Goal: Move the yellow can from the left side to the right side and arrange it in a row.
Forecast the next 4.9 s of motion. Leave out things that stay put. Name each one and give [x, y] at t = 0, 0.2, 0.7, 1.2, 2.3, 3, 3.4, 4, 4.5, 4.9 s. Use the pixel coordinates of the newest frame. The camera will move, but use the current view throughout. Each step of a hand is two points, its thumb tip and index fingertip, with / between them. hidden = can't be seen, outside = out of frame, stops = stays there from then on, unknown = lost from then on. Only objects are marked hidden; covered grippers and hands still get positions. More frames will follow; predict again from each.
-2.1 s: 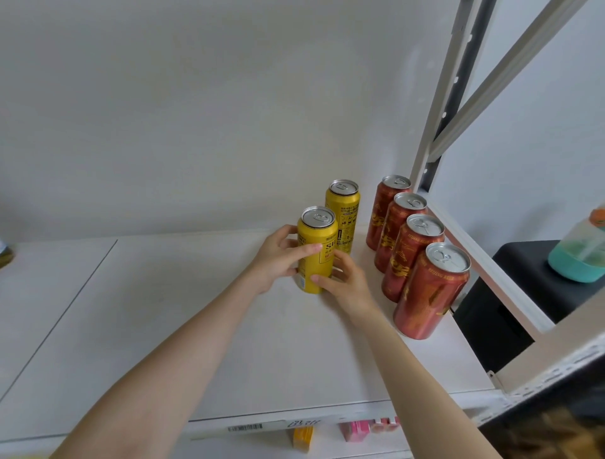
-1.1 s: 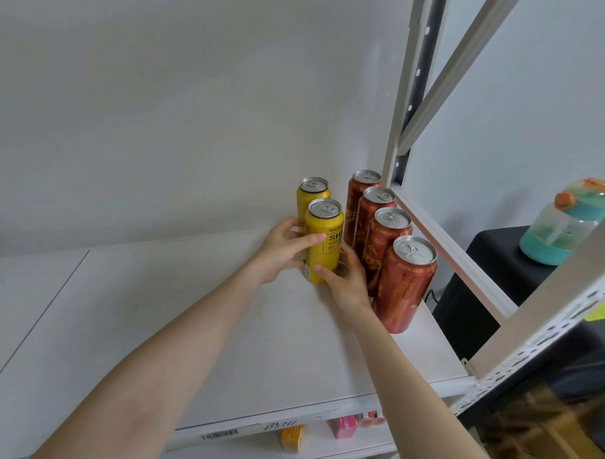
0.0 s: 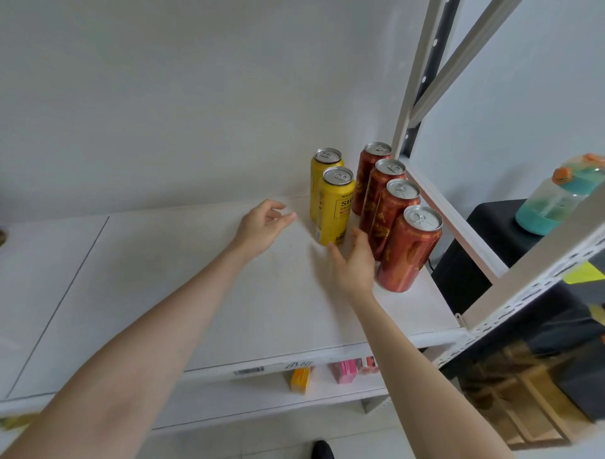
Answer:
left hand: [294, 214]/[286, 210] [262, 239]/[253, 220] [229, 300]/[224, 263] [131, 409]/[125, 349] outside outside outside outside outside outside
right hand: [331, 243]/[352, 229] [322, 265]/[344, 242] [299, 317]/[323, 276] [216, 418]/[247, 359] outside outside outside outside outside outside

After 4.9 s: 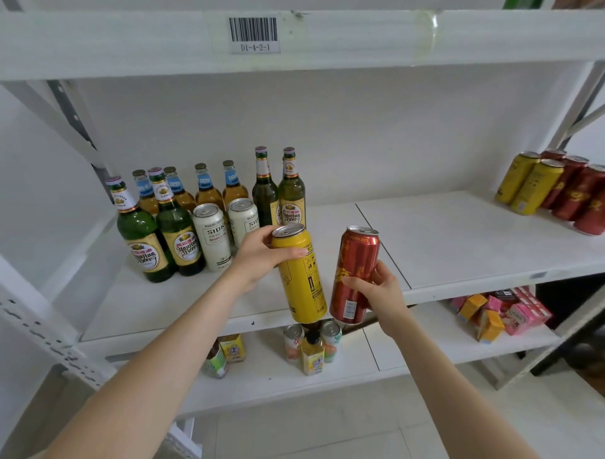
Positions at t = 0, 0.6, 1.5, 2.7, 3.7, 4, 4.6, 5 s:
yellow can: [301, 274] [386, 297] [531, 241] outside [567, 208] [564, 203] [561, 198] [558, 198]
red can: [354, 275] [443, 293] [570, 249] outside outside stops
left hand: [306, 251]/[298, 232] [397, 272]/[382, 251] [544, 222]/[525, 205] outside/[588, 180] [575, 228]/[545, 213] [571, 223]/[543, 207] [564, 218]/[540, 204] [558, 219]/[530, 206]
right hand: [343, 281]/[353, 262] [427, 300]/[436, 279] [552, 256]/[555, 240] outside outside stops

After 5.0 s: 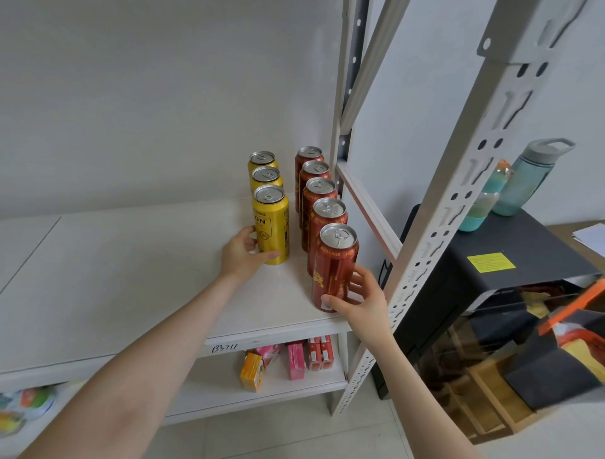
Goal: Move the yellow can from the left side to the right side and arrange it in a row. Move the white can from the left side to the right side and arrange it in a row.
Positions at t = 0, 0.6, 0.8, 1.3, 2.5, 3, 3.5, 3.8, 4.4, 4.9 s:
left hand: [278, 253]/[259, 230] [232, 298]/[211, 267] [213, 332]/[193, 295] [117, 391]/[105, 338] outside outside outside outside outside outside
right hand: [323, 297]/[345, 267] [325, 327]/[355, 294] [301, 354]/[332, 312] [195, 395]/[235, 337] outside outside outside outside outside outside

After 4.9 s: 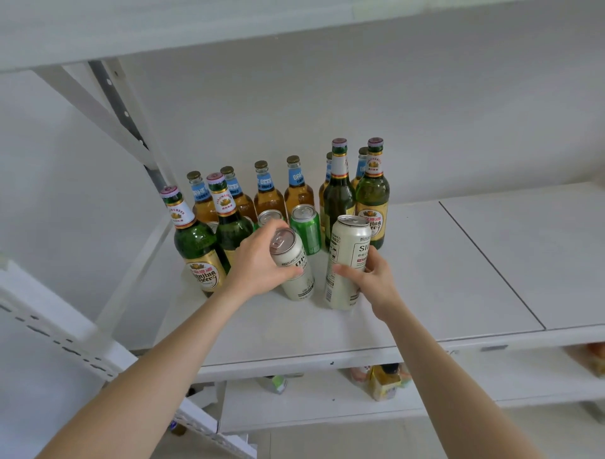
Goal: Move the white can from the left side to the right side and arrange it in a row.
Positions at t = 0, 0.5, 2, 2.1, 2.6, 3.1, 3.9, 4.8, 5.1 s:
white can: [292, 265] [306, 299] [602, 299] outside outside outside outside outside outside
white can: [347, 262] [378, 294] outside outside outside outside outside outside outside
left hand: [304, 270]/[290, 228] [317, 300]/[298, 253] outside/[587, 241] outside outside outside outside outside outside
right hand: [333, 267]/[346, 246] [360, 292]/[374, 269] outside outside outside outside outside outside outside

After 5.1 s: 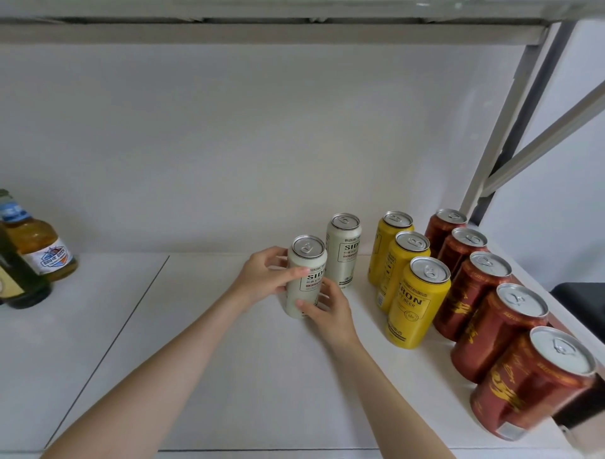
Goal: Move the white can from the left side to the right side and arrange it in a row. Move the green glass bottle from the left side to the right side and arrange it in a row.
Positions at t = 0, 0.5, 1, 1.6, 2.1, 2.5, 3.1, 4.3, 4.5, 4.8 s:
white can: [305, 277] [346, 302] [347, 289] [347, 276] stops
left hand: [309, 271]/[300, 258] [350, 295]/[340, 281] [350, 279]/[343, 267] [348, 266]/[338, 259] [329, 269]/[323, 260] [286, 330]/[273, 292] [200, 422]/[190, 364] outside outside outside
right hand: [297, 303]/[311, 279] [338, 325]/[354, 301] [340, 310]/[357, 287] [336, 295]/[357, 275] [340, 304]/[369, 286] [335, 349]/[363, 311] [267, 428]/[298, 364] outside outside outside

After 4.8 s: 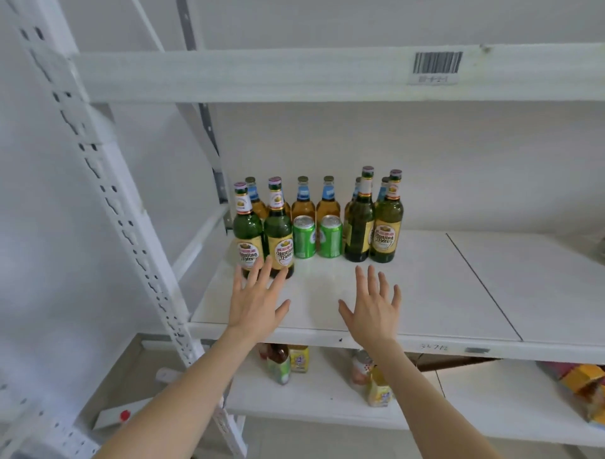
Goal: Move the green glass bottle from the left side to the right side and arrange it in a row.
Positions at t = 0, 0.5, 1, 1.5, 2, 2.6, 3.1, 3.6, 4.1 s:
green glass beer bottle: [249, 238] [249, 238] [248, 241] [248, 240] [234, 260] [221, 311] [275, 333] [403, 347] [515, 305]
green glass beer bottle: [279, 237] [279, 237] [278, 239] [280, 239] [292, 255] [299, 297] [370, 324] [522, 353] outside
left hand: [290, 297]/[284, 264] [234, 251]/[219, 227] [253, 218]/[251, 206] [254, 213]/[251, 201] [237, 219]/[237, 215] [226, 256]/[230, 252] [286, 270]/[287, 265] [421, 276]/[415, 271] [548, 246]/[533, 247]
right hand: [339, 296]/[361, 265] [280, 261]/[303, 236] [265, 250]/[281, 235] [264, 252]/[282, 233] [280, 260]/[291, 252] [284, 300]/[298, 290] [351, 327]/[365, 313] [496, 355]/[505, 336] [588, 324]/[597, 311]

